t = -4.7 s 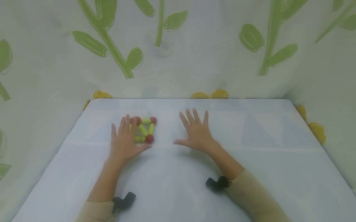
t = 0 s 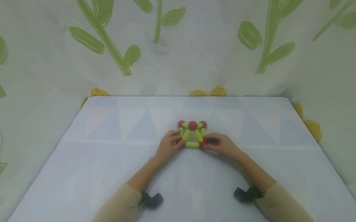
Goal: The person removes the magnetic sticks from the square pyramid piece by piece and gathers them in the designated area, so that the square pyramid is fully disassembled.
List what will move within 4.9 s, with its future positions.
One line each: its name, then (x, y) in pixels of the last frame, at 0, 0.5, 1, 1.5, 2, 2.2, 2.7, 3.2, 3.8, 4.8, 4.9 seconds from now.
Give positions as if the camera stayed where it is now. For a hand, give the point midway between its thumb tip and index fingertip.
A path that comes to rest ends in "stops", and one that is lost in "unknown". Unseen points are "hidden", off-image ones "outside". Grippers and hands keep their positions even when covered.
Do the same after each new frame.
magnetic ball-and-stick frame: (192, 135) (203, 140) (205, 143) (205, 144) (206, 144) (206, 144) (202, 149) (204, 151) (208, 149) (206, 156) (206, 155)
red magnetic ball: (192, 126) (205, 131) (206, 134) (207, 134) (208, 133) (208, 134) (203, 139) (206, 139) (212, 128) (204, 136) (204, 136)
yellow-green magnetic stick: (199, 136) (210, 142) (212, 144) (214, 146) (215, 146) (215, 146) hidden hidden hidden hidden hidden
yellow-green magnetic stick: (186, 135) (197, 141) (200, 142) (200, 142) (197, 145) (197, 147) (202, 158) (210, 159) (220, 157) (224, 161) (224, 160)
yellow-green magnetic stick: (186, 125) (197, 130) (198, 132) (198, 132) (200, 133) (199, 133) (195, 141) (195, 145) (196, 150) (198, 166) (198, 166)
yellow-green magnetic stick: (199, 125) (211, 130) (213, 132) hidden hidden hidden hidden hidden (204, 131) (197, 141) (197, 141)
left hand: (184, 140) (195, 144) (200, 144) (201, 143) (197, 147) (197, 150) (195, 143) (197, 147) (197, 154) (195, 142) (195, 143)
right hand: (202, 143) (214, 149) (213, 143) (203, 135) (204, 135) (204, 135) (200, 141) (202, 142) (209, 129) (201, 139) (201, 139)

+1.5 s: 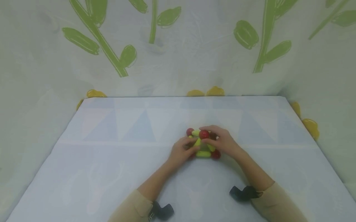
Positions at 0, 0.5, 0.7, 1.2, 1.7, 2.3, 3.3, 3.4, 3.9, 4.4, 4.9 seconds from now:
magnetic ball-and-stick frame: (202, 144) (204, 144) (204, 145) (199, 150) (202, 152) (206, 150) (204, 156) (204, 156) (203, 157) (203, 156) (199, 152)
red magnetic ball: (204, 134) (206, 133) (205, 134) (201, 140) (203, 140) (210, 129) (201, 137) (201, 137) (213, 129) (217, 126) (221, 121)
yellow-green magnetic stick: (211, 147) (213, 146) (212, 147) hidden hidden hidden hidden hidden (212, 138) (213, 136) (212, 134)
yellow-green magnetic stick: (197, 143) (195, 146) (195, 148) (199, 159) (208, 160) (218, 158) (222, 161) (221, 161) (221, 160) (219, 160) (215, 158)
yellow-green magnetic stick: (196, 133) (197, 133) (196, 134) (192, 142) (193, 146) (194, 151) (196, 167) (196, 167) (196, 167) (194, 164) (190, 159)
yellow-green magnetic stick: hidden hidden hidden hidden hidden (202, 132) (194, 142) (194, 142) (191, 140) (190, 137) (188, 133)
left hand: (198, 144) (195, 148) (194, 151) (193, 144) (194, 148) (195, 155) (192, 143) (192, 144) (190, 143) (189, 141) (188, 135)
right hand: (200, 136) (202, 135) (202, 136) (198, 142) (199, 142) (206, 130) (198, 140) (198, 140) (208, 131) (212, 128) (217, 120)

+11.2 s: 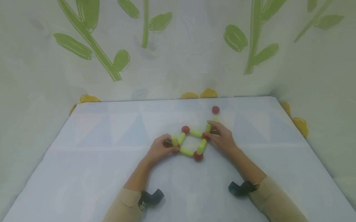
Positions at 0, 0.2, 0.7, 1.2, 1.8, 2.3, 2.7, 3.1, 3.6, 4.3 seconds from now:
yellow-green magnetic stick: (209, 128) (209, 128) (222, 119) (228, 120) (230, 123) stops
yellow-green magnetic stick: (200, 149) (200, 150) (201, 150) (202, 149) (202, 149) (201, 150) (201, 149) (200, 149) (199, 146) (203, 140)
yellow-green magnetic stick: (175, 141) (174, 142) (175, 141) (176, 141) (175, 141) (175, 141) (175, 141) (175, 140) (174, 138) (179, 149)
right hand: (206, 130) (207, 129) (220, 118) (227, 119) (230, 122) (231, 120) (228, 124) (228, 121) (199, 146) (200, 143)

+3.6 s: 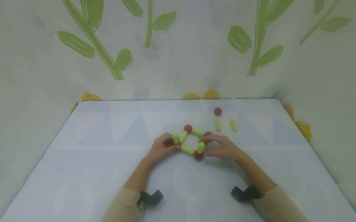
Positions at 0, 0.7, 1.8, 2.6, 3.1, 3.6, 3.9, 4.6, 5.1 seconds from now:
yellow-green magnetic stick: (201, 147) (205, 142) (210, 134) (219, 130) (242, 127) (249, 124) stops
yellow-green magnetic stick: (176, 139) (181, 150) (193, 159) (194, 159) (194, 160) (195, 160) (194, 160) (195, 159) (196, 156)
right hand: (201, 147) (202, 144) (207, 137) (217, 130) (241, 127) (248, 125) (247, 125) (251, 125) (227, 132)

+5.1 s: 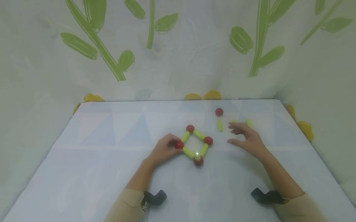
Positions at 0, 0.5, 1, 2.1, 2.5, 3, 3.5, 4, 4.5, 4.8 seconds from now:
yellow-green magnetic stick: (197, 156) (197, 155) (199, 151) (203, 137) (192, 143) (198, 141) (196, 141) (198, 136) (211, 122) (217, 123)
right hand: (228, 132) (195, 155) (194, 157) (200, 138) (201, 141) (195, 139) (194, 142) (197, 135) (209, 121) (215, 122)

